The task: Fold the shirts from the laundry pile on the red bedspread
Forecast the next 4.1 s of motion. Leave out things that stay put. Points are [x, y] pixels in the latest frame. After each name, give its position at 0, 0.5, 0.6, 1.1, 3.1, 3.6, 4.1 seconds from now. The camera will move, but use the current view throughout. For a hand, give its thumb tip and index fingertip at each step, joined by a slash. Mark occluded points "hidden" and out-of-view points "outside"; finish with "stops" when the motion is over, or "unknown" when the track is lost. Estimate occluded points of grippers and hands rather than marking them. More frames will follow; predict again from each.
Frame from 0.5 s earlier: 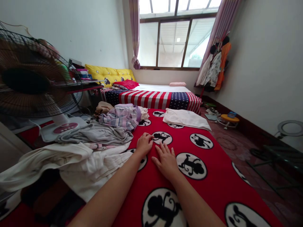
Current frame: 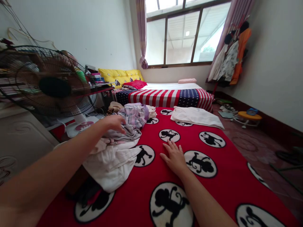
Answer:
gray T-shirt: [121, 134] [116, 123] [124, 110] [170, 146] [164, 140] [173, 152] [167, 167]
left hand: [124, 133]/[125, 125] [118, 113]/[114, 113] [129, 94]/[124, 93] [175, 139]/[176, 132] [136, 115]/[137, 118] [153, 149]/[154, 139] [172, 146]/[169, 137]
right hand: [161, 153]/[163, 144] [162, 154]/[163, 145] [162, 150]/[164, 143] [181, 140]/[184, 135] [225, 140]/[231, 138] [205, 135]/[199, 136] [182, 143]/[184, 146]

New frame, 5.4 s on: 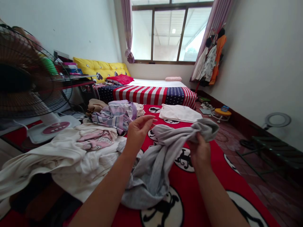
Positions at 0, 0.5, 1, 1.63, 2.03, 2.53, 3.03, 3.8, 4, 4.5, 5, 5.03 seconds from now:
gray T-shirt: [159, 161] [170, 161] [151, 145] [160, 150] [164, 156] [155, 150] [148, 152] [150, 152] [148, 147] [157, 138] [153, 139] [153, 140]
left hand: [157, 123]/[157, 120] [164, 145]/[163, 142] unknown
right hand: [194, 133]/[194, 131] [203, 132]/[204, 129] [216, 137]/[222, 139] [187, 138]/[192, 137] [184, 147]/[188, 148] [200, 135]/[207, 131] [199, 137]/[204, 133] [185, 142]/[190, 133] [184, 144]/[183, 140] [237, 131]/[243, 130] unknown

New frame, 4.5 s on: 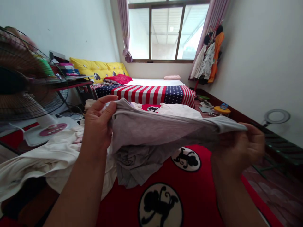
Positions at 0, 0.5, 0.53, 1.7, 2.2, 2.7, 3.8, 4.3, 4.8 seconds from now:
gray T-shirt: [154, 137] [152, 138] [151, 139] [152, 135] [163, 173] [168, 171] [176, 159] [171, 155] [168, 155]
left hand: [117, 101]/[116, 98] [139, 99]/[137, 91] [138, 104]/[138, 96] unknown

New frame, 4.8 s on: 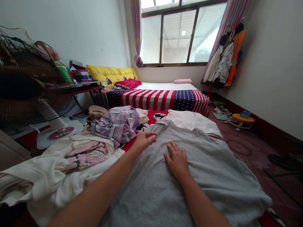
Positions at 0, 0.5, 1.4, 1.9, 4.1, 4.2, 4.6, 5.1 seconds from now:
gray T-shirt: [173, 180] [174, 175] [175, 178] [171, 174] [177, 170] [177, 170] [176, 170] [173, 170]
left hand: [156, 137]/[158, 135] [152, 135]/[155, 132] [151, 134]/[155, 130] [140, 118]/[140, 118] [164, 132]/[164, 129] [164, 133]/[163, 127] [164, 134]/[161, 122] [166, 134]/[161, 128]
right hand: [166, 153]/[167, 145] [168, 153]/[168, 145] [175, 151]/[174, 142] [173, 150]/[172, 142] unknown

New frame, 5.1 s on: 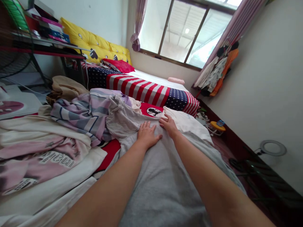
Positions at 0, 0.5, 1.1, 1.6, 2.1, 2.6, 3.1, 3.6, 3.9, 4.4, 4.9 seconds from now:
gray T-shirt: [163, 177] [172, 183] [170, 185] [164, 191] [162, 191] [167, 190] [168, 193] [170, 199] [168, 211] [168, 211] [167, 225]
right hand: [161, 119]/[163, 114] [204, 145]/[207, 144] [212, 145]/[213, 141] [201, 189]/[199, 170] [201, 189]/[199, 169] [224, 177]/[223, 169] [212, 177]/[206, 175] [251, 166]/[250, 167] [253, 188]/[252, 177] outside outside

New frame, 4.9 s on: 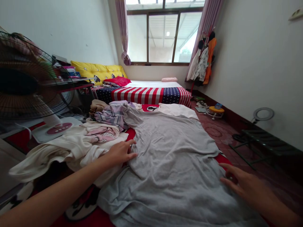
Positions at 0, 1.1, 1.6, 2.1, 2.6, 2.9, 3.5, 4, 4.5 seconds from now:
gray T-shirt: [170, 164] [171, 163] [169, 166] [172, 161] [167, 149] [169, 151] [169, 154] [170, 162] [171, 161]
left hand: [135, 153]/[136, 146] [129, 153]/[130, 153] [116, 171]/[121, 171] [146, 157]/[148, 149] [164, 124]/[162, 119] [161, 122]/[156, 117] [162, 127]/[161, 122] [149, 135]/[146, 128] [155, 134]/[151, 128]
right hand: [222, 177]/[218, 166] [235, 180]/[228, 170] unknown

